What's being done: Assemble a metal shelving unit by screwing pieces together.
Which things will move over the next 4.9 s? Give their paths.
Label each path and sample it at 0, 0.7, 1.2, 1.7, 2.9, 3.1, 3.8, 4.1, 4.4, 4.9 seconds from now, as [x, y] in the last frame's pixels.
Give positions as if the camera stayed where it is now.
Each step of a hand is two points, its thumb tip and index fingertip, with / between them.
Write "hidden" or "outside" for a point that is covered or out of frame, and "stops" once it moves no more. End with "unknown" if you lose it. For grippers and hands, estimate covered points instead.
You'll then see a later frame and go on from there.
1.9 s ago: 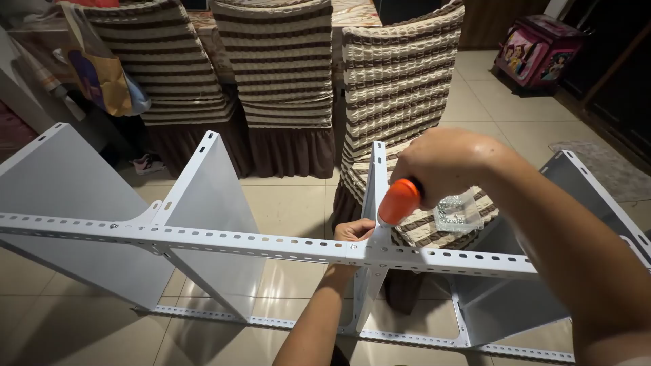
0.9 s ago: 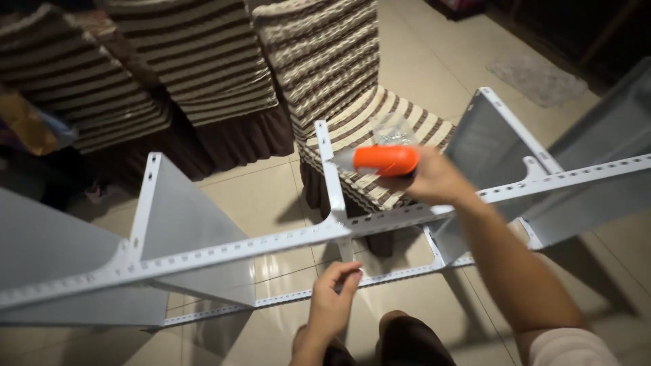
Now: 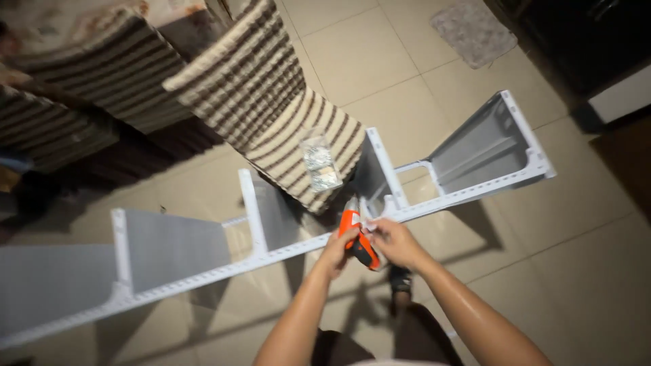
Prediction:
orange electric screwdriver: [356, 238] [380, 202] [315, 169] [291, 154] [287, 150] stops
left hand: [356, 226]/[361, 222] [383, 194]/[383, 193] [311, 168]/[309, 169] [284, 152]/[278, 152] [324, 149]/[325, 149] [323, 150]/[325, 151] [322, 149]/[325, 150] [321, 150]/[324, 148] [324, 137]/[321, 138] [377, 154]/[376, 164]
right hand: [375, 234]/[371, 214] [403, 177]/[403, 165] [330, 179]/[329, 160] [312, 146]/[309, 138] [329, 166]/[328, 166] [328, 163]/[325, 162] [335, 148]/[332, 149] [338, 137]/[333, 139] [343, 132]/[335, 133] [406, 162]/[400, 165]

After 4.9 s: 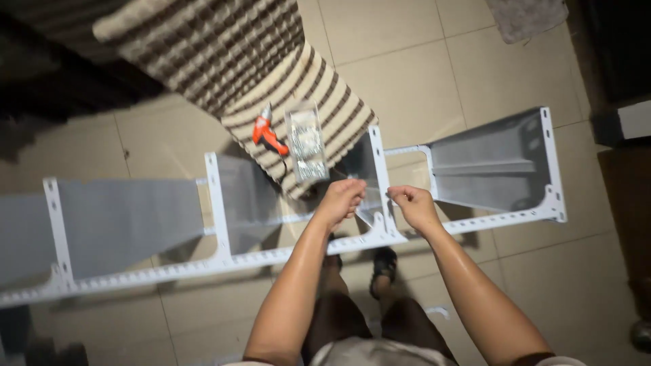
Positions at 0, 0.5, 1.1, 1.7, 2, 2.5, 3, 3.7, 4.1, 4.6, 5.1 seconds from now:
left hand: [363, 185]/[360, 195] [376, 238]/[370, 230] [372, 235]/[368, 233] [361, 242]/[365, 242] [360, 245]/[368, 240] [368, 245]/[366, 242] [370, 243]/[369, 243] [374, 247]/[370, 241] [374, 249]/[364, 250] [373, 245]/[365, 250] [376, 242]/[368, 243]
right hand: [395, 193]/[388, 192] [388, 209]/[393, 209] [387, 209]/[394, 216] [386, 209]/[397, 222] [386, 212]/[396, 226] [388, 214]/[399, 227] [384, 211]/[398, 227] [385, 209]/[396, 224] [384, 210]/[395, 224] [379, 210]/[393, 227] [380, 212]/[394, 230]

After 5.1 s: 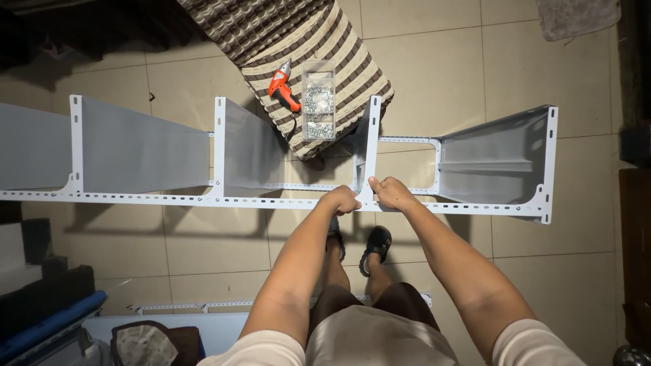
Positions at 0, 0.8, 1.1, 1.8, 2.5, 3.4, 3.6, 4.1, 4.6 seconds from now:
right hand: [369, 177]/[381, 197] [358, 156]/[365, 145] [358, 158]/[364, 149] [370, 154]/[366, 149] [374, 200]/[373, 193] [368, 187]/[370, 184] [368, 185]/[370, 182] [380, 180]/[385, 178] [384, 201]/[381, 199]

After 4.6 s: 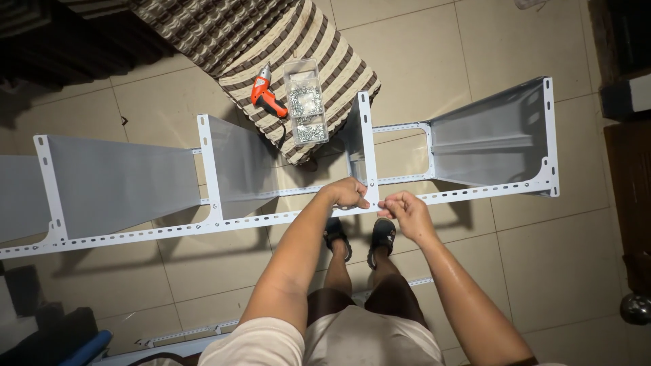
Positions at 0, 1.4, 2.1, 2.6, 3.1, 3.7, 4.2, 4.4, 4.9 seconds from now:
left hand: [367, 208]/[362, 205] [367, 210]/[363, 207] [370, 209]/[360, 205] [348, 186]/[356, 187] [356, 182]/[361, 186] [368, 183]/[369, 180] [369, 184]/[373, 182] [368, 183]/[371, 181] [371, 188]/[372, 183]
right hand: [390, 202]/[387, 201] [377, 210]/[377, 208] [376, 207]/[379, 205] [377, 206]/[382, 201] [380, 199]/[382, 195] [374, 183]/[382, 183] stops

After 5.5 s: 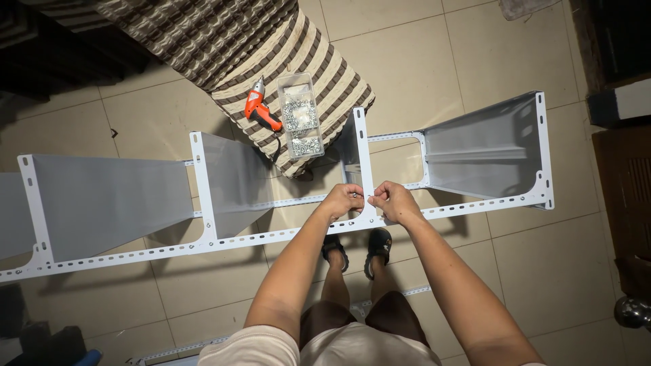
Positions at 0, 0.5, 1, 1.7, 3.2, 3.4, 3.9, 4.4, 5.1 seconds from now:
left hand: [366, 202]/[367, 197] [366, 205]/[367, 199] [366, 203]/[368, 199] [367, 203]/[369, 197] [367, 206]/[369, 200] [363, 207]/[367, 202] [360, 209]/[363, 203] [355, 209]/[360, 202] [353, 209]/[356, 203]
right hand: [370, 201]/[377, 199] [369, 200]/[376, 198] [369, 199]/[377, 198] [370, 198]/[378, 197] [373, 202]/[381, 199] [370, 206]/[377, 201] [362, 205]/[367, 198] [358, 209]/[361, 206] [357, 220]/[356, 206]

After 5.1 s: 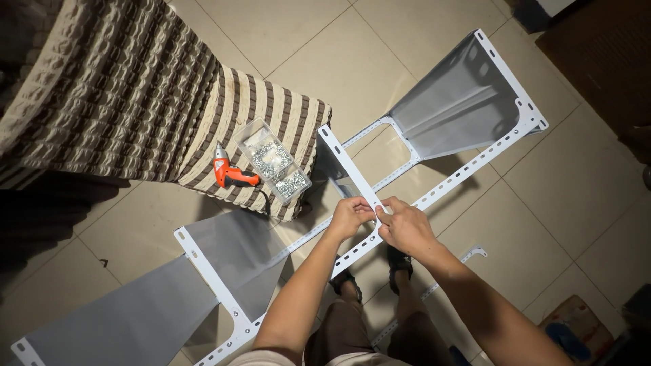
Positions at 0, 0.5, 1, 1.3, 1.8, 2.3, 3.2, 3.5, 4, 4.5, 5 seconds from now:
left hand: [375, 215]/[375, 207] [371, 202]/[379, 209] [373, 215]/[383, 211] [372, 205]/[379, 208] [353, 199]/[355, 199] [358, 225]/[377, 213] [403, 263]/[401, 256] [374, 228]/[376, 224] [389, 217]/[392, 206] [393, 219]/[394, 209] [395, 219]/[397, 208]
right hand: [385, 224]/[377, 211] [384, 225]/[376, 213] [384, 224]/[376, 212] [384, 226]/[376, 212] [392, 224]/[382, 210] [403, 247]/[396, 234] [407, 238]/[412, 230] [404, 242]/[409, 228] [395, 239]/[403, 227] [396, 248]/[404, 239] [397, 250]/[406, 241]

